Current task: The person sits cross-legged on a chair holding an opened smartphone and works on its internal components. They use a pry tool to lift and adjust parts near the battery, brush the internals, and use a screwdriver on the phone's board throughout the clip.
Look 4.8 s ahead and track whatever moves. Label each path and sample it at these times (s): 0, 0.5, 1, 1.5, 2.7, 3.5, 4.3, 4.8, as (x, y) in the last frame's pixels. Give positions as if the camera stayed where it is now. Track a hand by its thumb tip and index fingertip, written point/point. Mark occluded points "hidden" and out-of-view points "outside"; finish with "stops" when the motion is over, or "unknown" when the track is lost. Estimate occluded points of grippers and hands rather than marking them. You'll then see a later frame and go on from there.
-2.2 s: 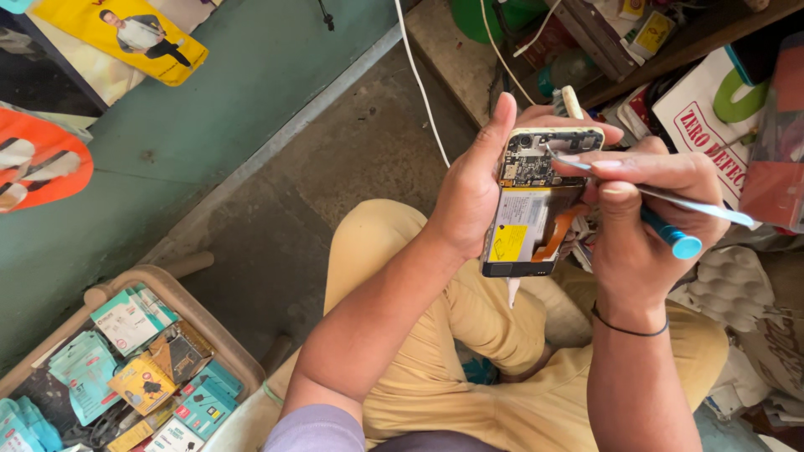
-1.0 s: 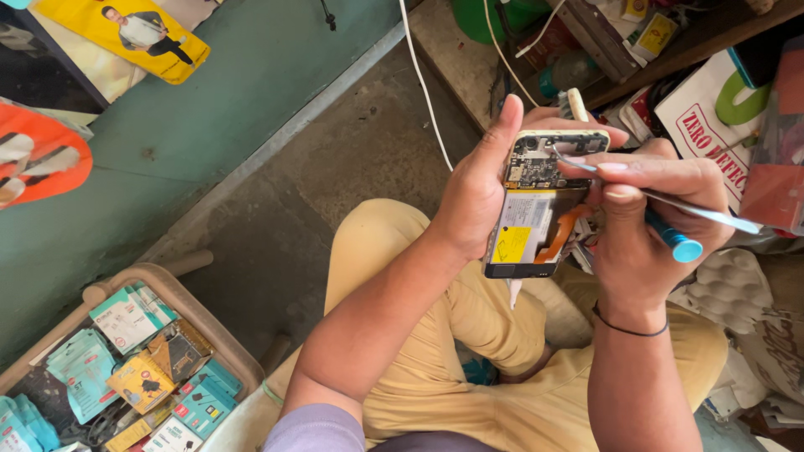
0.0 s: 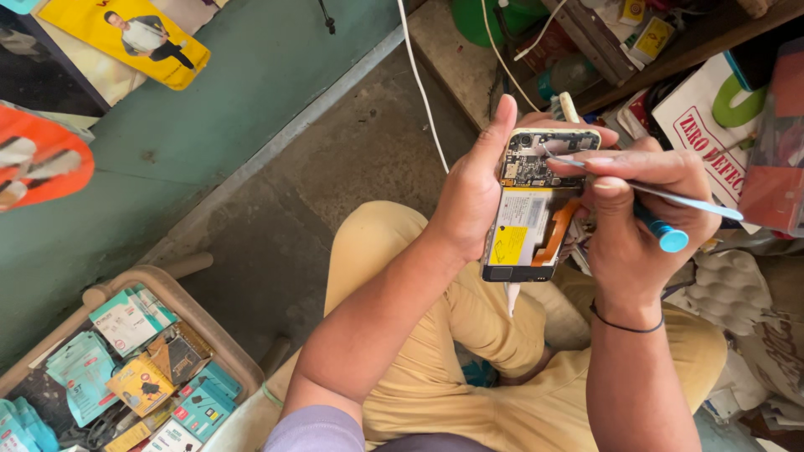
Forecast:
opened smartphone: (538, 203) (533, 204) (513, 207) (501, 208) (501, 213) (504, 220) stops
curved metal tweezers (pry tool): (642, 187) (641, 180) (619, 179) (607, 184) (613, 186) (613, 185) (615, 185) (620, 187)
blue screwdriver: (657, 227) (654, 220) (630, 217) (617, 217) (623, 222) (626, 222) (628, 220) (635, 222)
cream toothbrush: (570, 112) (564, 113) (551, 119) (539, 125) (545, 182) (547, 192) stops
left hand: (497, 101)/(582, 144) (494, 95)/(584, 137) (481, 96)/(567, 141) (467, 103)/(560, 140) (474, 107)/(559, 156) (482, 116)/(558, 157) (484, 116)/(564, 154) (485, 116)/(565, 154)
right hand: (601, 174)/(606, 174) (603, 170)/(608, 166) (579, 167)/(582, 165) (567, 170)/(570, 169) (574, 171)/(575, 174) (575, 171)/(575, 180) (578, 169)/(578, 177) (580, 172)/(582, 181)

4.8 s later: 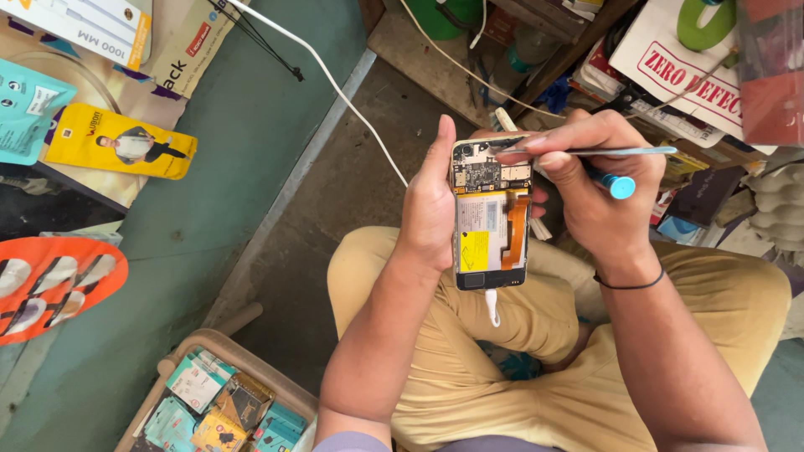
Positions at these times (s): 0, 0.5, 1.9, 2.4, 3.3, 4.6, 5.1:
curved metal tweezers (pry tool): (585, 152) (574, 140) (576, 132) stops
blue screwdriver: (612, 183) (604, 168) stops
left hand: (438, 121)/(527, 133) (444, 119)/(527, 155) (446, 120)/(523, 141) stops
right hand: (541, 148)/(547, 156) (520, 148)/(520, 143) (532, 136)/(535, 135) stops

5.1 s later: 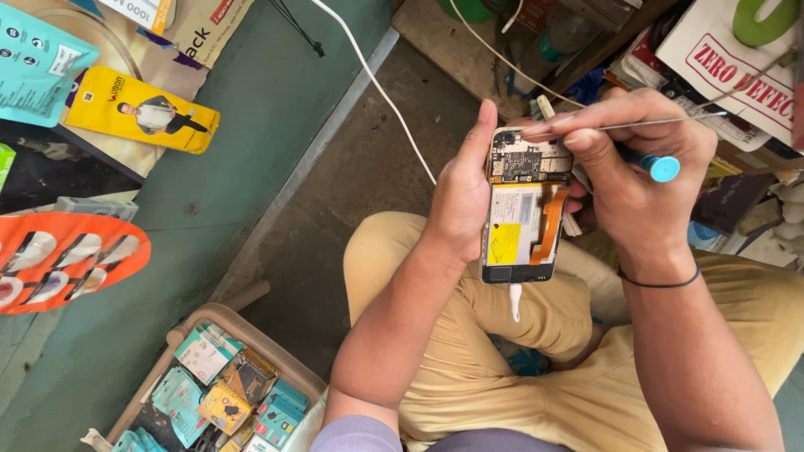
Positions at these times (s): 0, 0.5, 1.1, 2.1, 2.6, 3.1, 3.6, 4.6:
curved metal tweezers (pry tool): (622, 126) (615, 128) (617, 128) (622, 122) (623, 122) (753, 118) (652, 88) (553, 223)
blue screwdriver: (652, 164) (644, 167) (649, 164) (648, 160) (651, 160) (750, 149) (668, 124) (575, 227)
cream toothbrush: (558, 166) (557, 165) (559, 165) (559, 165) (557, 165) (558, 163) (572, 183) (599, 96)
left hand: (478, 107)/(557, 131) (476, 106)/(557, 133) (481, 106)/(557, 132) (480, 107)/(559, 136) (477, 107)/(558, 135) (480, 103)/(571, 129) (502, 113)/(589, 149) (511, 115)/(569, 128)
right hand: (569, 122)/(571, 121) (566, 129)/(569, 130) (569, 129)/(573, 129) (569, 119)/(573, 120) (572, 120)/(578, 122) (769, 92)/(721, 123) (587, 132)/(581, 121) (573, 158)/(535, 131)

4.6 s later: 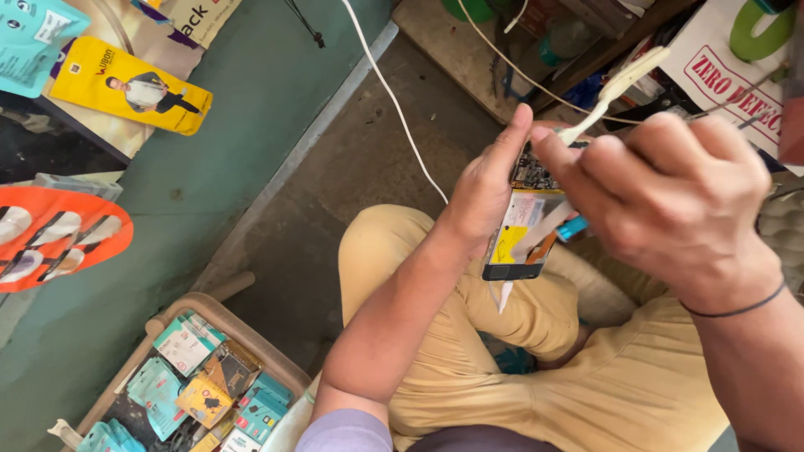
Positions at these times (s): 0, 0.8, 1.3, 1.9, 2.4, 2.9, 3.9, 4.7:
blue screwdriver: (574, 227) (567, 227) (581, 222) (577, 227) (576, 224) (579, 218) (587, 213) (576, 224)

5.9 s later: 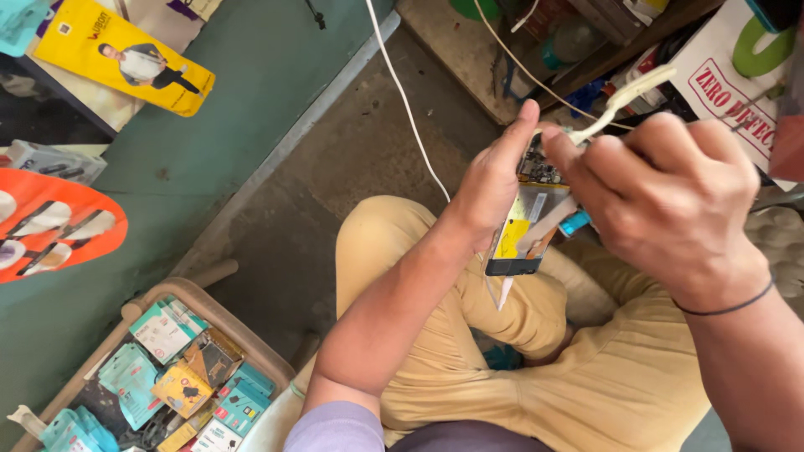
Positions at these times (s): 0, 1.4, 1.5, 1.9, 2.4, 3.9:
cream toothbrush: (613, 108) (603, 110) (610, 104) (612, 101) (620, 104) (607, 78)

